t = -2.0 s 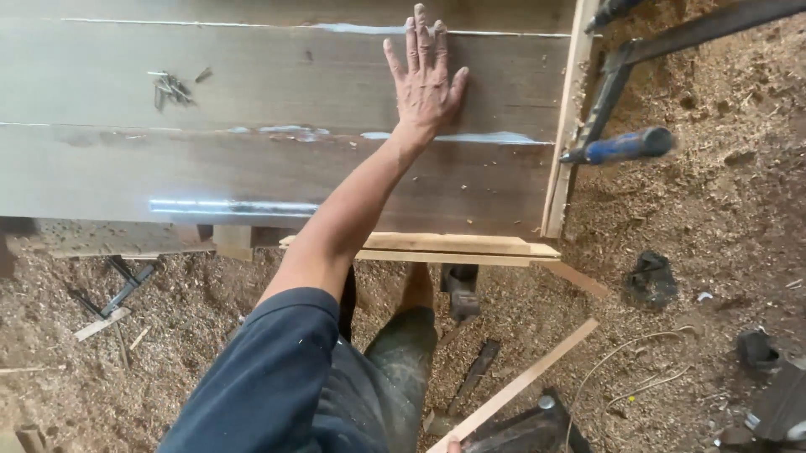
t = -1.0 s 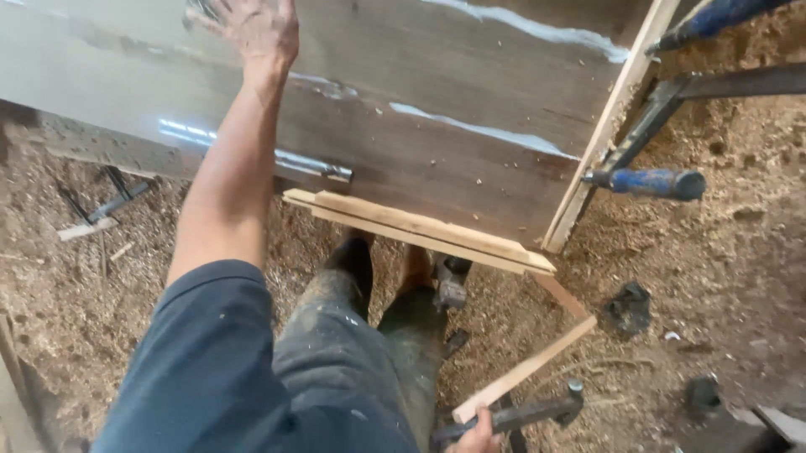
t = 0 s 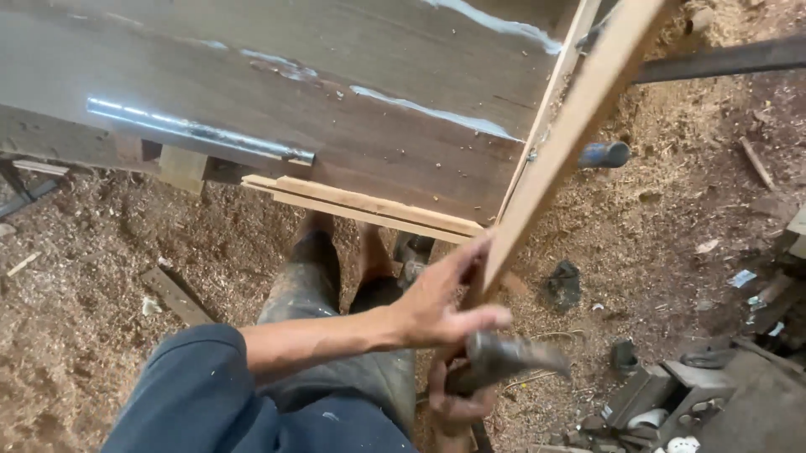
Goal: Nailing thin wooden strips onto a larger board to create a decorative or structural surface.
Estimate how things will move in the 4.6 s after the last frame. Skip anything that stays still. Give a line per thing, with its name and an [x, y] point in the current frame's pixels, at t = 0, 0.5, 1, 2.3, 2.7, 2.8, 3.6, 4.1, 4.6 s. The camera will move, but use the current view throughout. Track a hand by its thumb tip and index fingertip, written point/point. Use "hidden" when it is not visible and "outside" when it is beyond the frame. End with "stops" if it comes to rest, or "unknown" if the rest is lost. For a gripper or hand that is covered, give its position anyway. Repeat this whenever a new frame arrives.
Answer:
claw hammer: [494, 365] [494, 314] [495, 325] [395, 212] [477, 111] [513, 60] outside outside outside
thin reddish wooden strip: [560, 138] [493, 124] [507, 139] [547, 85] stops
left hand: [502, 319]/[501, 229] [507, 111]/[507, 59] [531, 118]/[519, 82] outside outside outside outside [577, 1]/outside [572, 15]/outside
right hand: [442, 357]/[460, 348] [451, 337]/[462, 326] [454, 349]/[460, 342] [357, 250]/[372, 240] [422, 161]/[469, 140] [459, 119]/[509, 91] outside outside outside

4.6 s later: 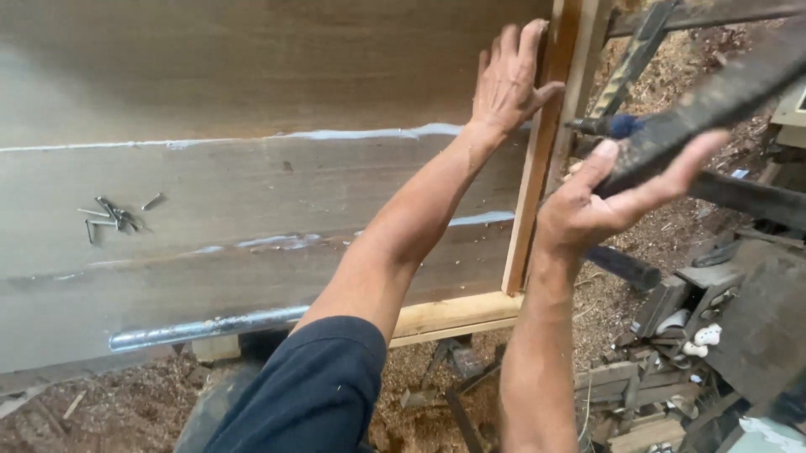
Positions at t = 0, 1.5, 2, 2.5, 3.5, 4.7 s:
claw hammer: [705, 111] [462, 343] outside [596, 365] [611, 317] [587, 313]
small steel nail: hidden [92, 251] [351, 276] [528, 293] hidden hidden
left hand: [558, 87]/[539, 25] [133, 239]/[121, 233] [269, 263]/[262, 260] [524, 294]/[535, 280] [471, 288]/[483, 282] [471, 294]/[482, 291]
right hand: [606, 147]/[687, 147] [415, 379]/[425, 374] outside [586, 401]/[611, 384] [615, 352]/[620, 343] [582, 335]/[593, 328]

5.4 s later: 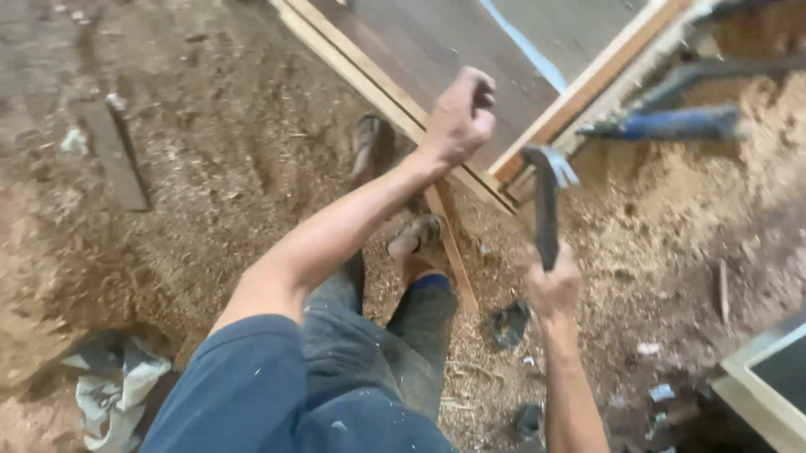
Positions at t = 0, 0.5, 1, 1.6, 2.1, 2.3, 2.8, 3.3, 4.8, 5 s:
claw hammer: [545, 205] [567, 211] [560, 234] [611, 168] [717, 212] [572, 160] [637, 203] [559, 180] [584, 192] [576, 171]
right hand: [530, 249]/[540, 252] [524, 231]/[533, 228] [526, 257]/[530, 270] [560, 222]/[614, 207] [622, 235]/[706, 234] [545, 203]/[586, 181] [585, 216]/[581, 220] [532, 207]/[538, 212] [544, 206]/[547, 217] [547, 199]/[554, 202]

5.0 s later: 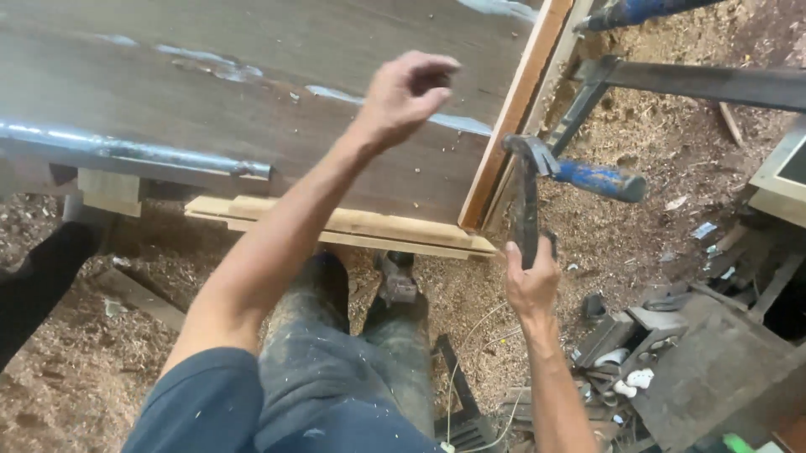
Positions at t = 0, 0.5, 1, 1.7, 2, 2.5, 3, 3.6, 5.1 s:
claw hammer: [526, 201] [560, 171] [596, 209] [511, 174] [559, 212] [524, 182] [557, 244] [515, 156] [485, 161]
left hand: [443, 85]/[448, 62] [511, 105]/[529, 68] [450, 85]/[469, 37] [456, 100]/[477, 54] [452, 100]/[475, 57] [451, 100]/[472, 62] [448, 94]/[473, 62] [333, 12]/outside outside
right hand: [512, 241]/[521, 234] [528, 235]/[568, 207] [534, 253]/[591, 242] [502, 230]/[539, 208] [513, 239]/[556, 226] [512, 225]/[517, 227] [516, 285]/[572, 262] [469, 189]/[523, 180] [444, 190]/[500, 194]

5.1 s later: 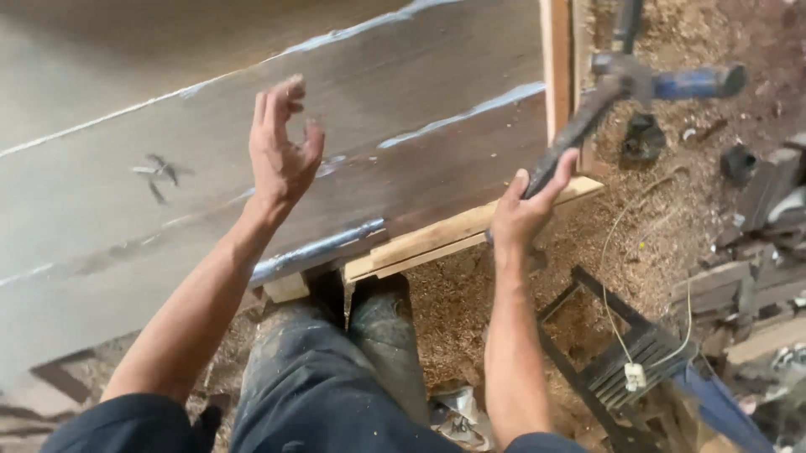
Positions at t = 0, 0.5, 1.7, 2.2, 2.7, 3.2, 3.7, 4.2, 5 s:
claw hammer: [569, 138] [506, 180] outside outside outside outside [646, 17] [569, 13] [487, 169]
left hand: [308, 121]/[299, 79] [165, 155]/[150, 152] outside outside outside outside outside [316, 115]/[321, 77] [112, 136]/[109, 141]
right hand: [541, 177]/[599, 163] [474, 214]/[525, 184] [600, 45]/outside [636, 21]/outside [542, 39]/outside [552, 50]/[614, 7] [556, 66]/[612, 43] [528, 83]/[580, 27] [462, 218]/[501, 178]

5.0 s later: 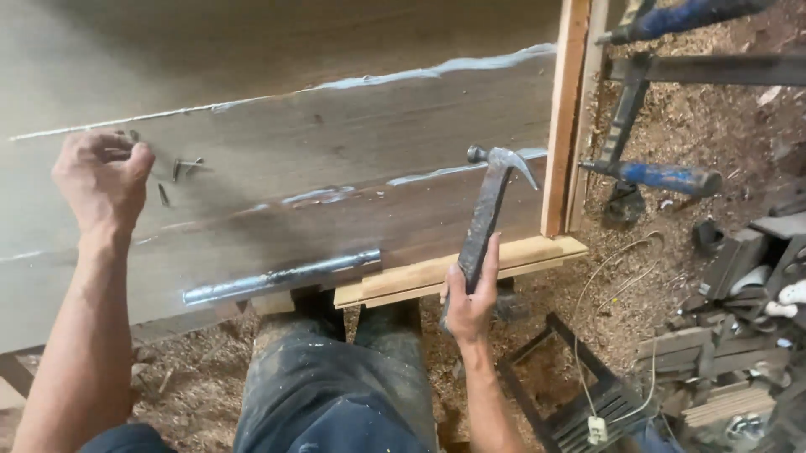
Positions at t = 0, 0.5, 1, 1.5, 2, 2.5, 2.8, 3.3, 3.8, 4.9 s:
claw hammer: [482, 224] [517, 231] [586, 188] [600, 126] [589, 122] [694, 161] [613, 130] [566, 117] [542, 170] [536, 265]
left hand: [128, 141]/[123, 144] [132, 124]/[120, 123] [554, 76]/[551, 68] [571, 77]/[589, 28] [454, 54]/[474, 11] [453, 60]/[476, 11] [455, 62]/[477, 13] [454, 63]/[476, 12] [421, 77]/[432, 36] [328, 146]/[335, 140]
right hand: [453, 266]/[494, 234] [489, 266]/[530, 243] [548, 239]/[594, 215] [565, 186]/[616, 156] [546, 174]/[599, 154] [590, 188]/[657, 192] [555, 175]/[612, 160] [538, 172]/[586, 164] [497, 216]/[554, 203] [500, 293]/[546, 270]

